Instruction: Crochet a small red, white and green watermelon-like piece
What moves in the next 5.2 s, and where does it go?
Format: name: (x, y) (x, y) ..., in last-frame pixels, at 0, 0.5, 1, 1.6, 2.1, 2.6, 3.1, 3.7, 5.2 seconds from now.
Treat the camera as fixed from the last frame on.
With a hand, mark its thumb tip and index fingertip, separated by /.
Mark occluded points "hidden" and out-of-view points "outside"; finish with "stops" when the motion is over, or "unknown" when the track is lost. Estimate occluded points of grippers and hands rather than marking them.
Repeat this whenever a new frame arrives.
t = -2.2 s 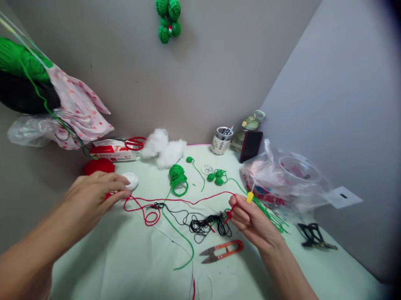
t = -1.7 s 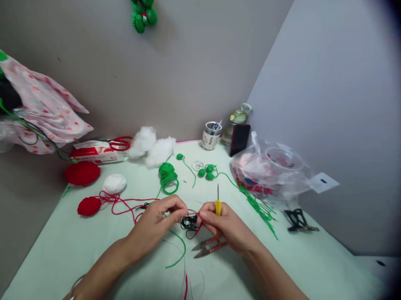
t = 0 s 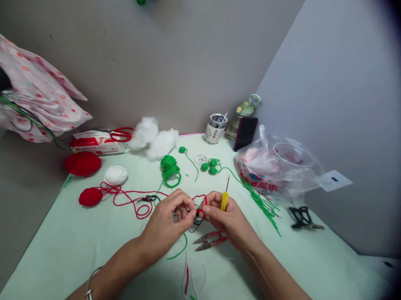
yellow-handled crochet hook: (224, 202) (226, 203) (223, 206) (240, 204) (230, 241) (238, 201) (240, 202) (233, 205) (250, 206)
small red crochet piece with trailing yarn: (202, 210) (200, 205) (198, 206) (193, 200) (195, 201) (198, 206) (198, 204) (202, 209) (214, 212)
left hand: (193, 210)/(194, 216) (200, 210)/(202, 206) (197, 205)/(193, 209) (194, 196)/(190, 200) (198, 197)/(192, 204) (200, 201)/(195, 208) (199, 201)/(195, 207) (207, 208)/(203, 214) (209, 206)/(215, 201)
right hand: (200, 205)/(205, 209) (199, 203)/(205, 206) (198, 205)/(201, 206) (241, 189)/(222, 203) (214, 218)/(201, 212) (218, 199)/(210, 204) (223, 199)/(215, 201) (214, 203)/(206, 204) (230, 203)/(223, 206)

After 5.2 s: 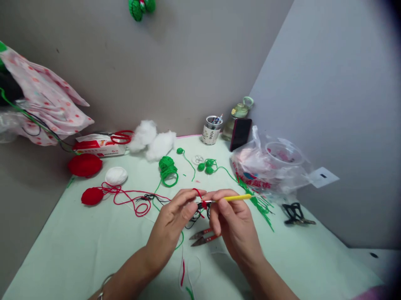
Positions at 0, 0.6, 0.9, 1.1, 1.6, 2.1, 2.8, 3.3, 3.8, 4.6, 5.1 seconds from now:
yellow-handled crochet hook: (236, 198) (235, 203) (220, 248) (247, 208) (235, 207) (248, 206) (233, 230) (224, 232) (236, 196) (241, 198) (227, 237)
small red crochet piece with trailing yarn: (204, 205) (200, 209) (199, 207) (197, 208) (200, 208) (195, 205) (202, 208) (201, 206) stops
left hand: (199, 200)/(206, 196) (206, 206)/(195, 177) (206, 206)/(196, 181) (203, 203)/(200, 182) (205, 203)/(200, 184) (202, 202)/(200, 186) (208, 207)/(201, 185) (207, 205)/(198, 184) (205, 204)/(204, 187) (204, 203)/(202, 186) (209, 206)/(205, 188)
right hand: (219, 196)/(213, 200) (214, 201)/(206, 202) (209, 216)/(195, 208) (222, 204)/(213, 202) (213, 203)/(205, 204) (220, 203)/(211, 202) (209, 209)/(199, 205) (209, 210)/(198, 204) (222, 196)/(214, 198) (225, 196)/(217, 198) (211, 211)/(200, 205)

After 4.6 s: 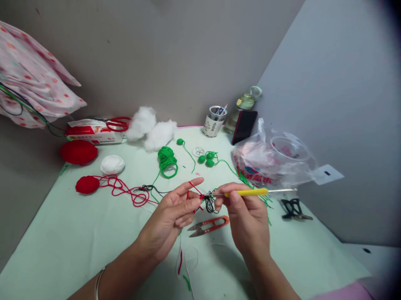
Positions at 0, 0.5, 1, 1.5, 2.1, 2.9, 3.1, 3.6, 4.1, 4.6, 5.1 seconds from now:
yellow-handled crochet hook: (248, 193) (231, 234) (247, 194) (249, 220) (241, 204) (249, 198) (244, 200) (245, 202) (249, 199) (254, 202) (243, 210)
left hand: (207, 197)/(204, 179) (213, 200)/(207, 181) (205, 199)/(206, 182) (204, 197)/(202, 179) (209, 202)/(209, 188) (201, 193)/(203, 185) (206, 198)/(202, 180) (206, 199)/(200, 178) (204, 196)/(203, 182) (205, 197)/(205, 183) (206, 195)/(210, 190)
right hand: (230, 190)/(221, 192) (214, 205)/(203, 199) (227, 194)/(216, 198) (219, 208)/(207, 206) (220, 197)/(211, 199) (231, 193)/(223, 193) (217, 199)/(208, 197) (218, 198)/(209, 197) (226, 197)/(215, 197) (226, 198)/(216, 198) (216, 201)/(208, 203)

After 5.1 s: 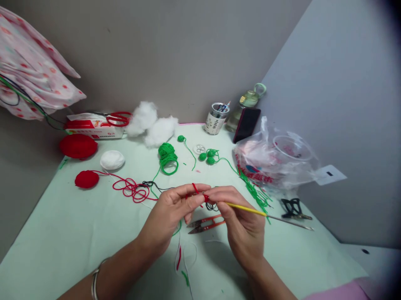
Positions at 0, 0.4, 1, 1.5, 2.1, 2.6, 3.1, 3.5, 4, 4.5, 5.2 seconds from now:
yellow-handled crochet hook: (245, 208) (248, 217) (259, 195) (260, 199) (258, 201) (258, 202) (256, 202) (255, 202) (243, 199) (242, 196) (254, 205)
small red crochet piece with trailing yarn: (206, 198) (204, 195) (200, 191) (203, 192) (202, 193) (203, 194) (203, 196) (204, 198) (206, 201) (203, 198) (202, 196)
left hand: (207, 192)/(211, 187) (207, 194)/(207, 183) (205, 192)/(203, 179) (205, 192)/(204, 191) (205, 193)/(203, 193) (207, 194)/(206, 193) (206, 192)/(206, 197) (208, 193)/(206, 196) (215, 202)/(199, 171) (212, 205)/(194, 167) (211, 200)/(198, 197)
right hand: (217, 199)/(209, 200) (220, 203)/(210, 198) (233, 193)/(223, 192) (236, 191)/(227, 188) (234, 194)/(224, 193) (233, 195)/(223, 194) (232, 197)/(221, 197) (231, 197)/(221, 198) (223, 197)/(214, 197) (218, 196)/(213, 194) (229, 197)/(222, 197)

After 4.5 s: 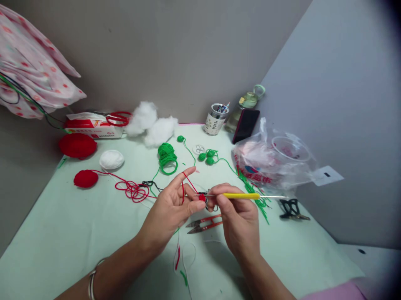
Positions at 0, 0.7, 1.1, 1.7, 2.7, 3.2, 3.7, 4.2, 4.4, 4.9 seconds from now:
yellow-handled crochet hook: (241, 196) (253, 205) (240, 204) (249, 195) (315, 292) hidden outside outside outside outside
small red crochet piece with trailing yarn: (202, 197) (201, 196) (205, 201) (208, 195) (238, 287) outside outside outside outside outside
left hand: (211, 204)/(194, 167) (210, 199)/(197, 197) (215, 202)/(201, 183) (207, 189)/(197, 171) (210, 264)/(221, 275) outside outside outside/(218, 291) outside outside
right hand: (217, 196)/(213, 194) (228, 197)/(221, 197) (216, 196)/(210, 195) (229, 192)/(223, 192) (276, 277)/(267, 281) unknown

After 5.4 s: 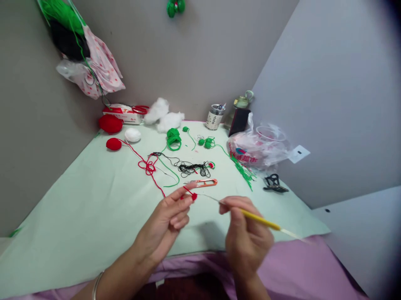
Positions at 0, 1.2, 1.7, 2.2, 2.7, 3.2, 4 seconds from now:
yellow-handled crochet hook: (258, 219) (253, 215) (254, 220) (246, 223) (247, 216) (234, 246) (224, 255)
small red crochet piece with trailing yarn: (194, 197) (199, 203) (201, 205) (207, 208) (208, 209) (205, 211) (202, 209)
left hand: (199, 199)/(197, 186) (202, 203)/(201, 201) (207, 203)/(205, 203) (213, 208)/(194, 177) (210, 203)/(206, 181) (212, 208)/(192, 176) (207, 206)/(193, 177)
right hand: (230, 205)/(222, 203) (228, 207)/(220, 205) (226, 209)/(218, 208) (219, 210)/(211, 208) (220, 206)/(214, 206) (210, 216)/(206, 207) (209, 221)/(197, 214)

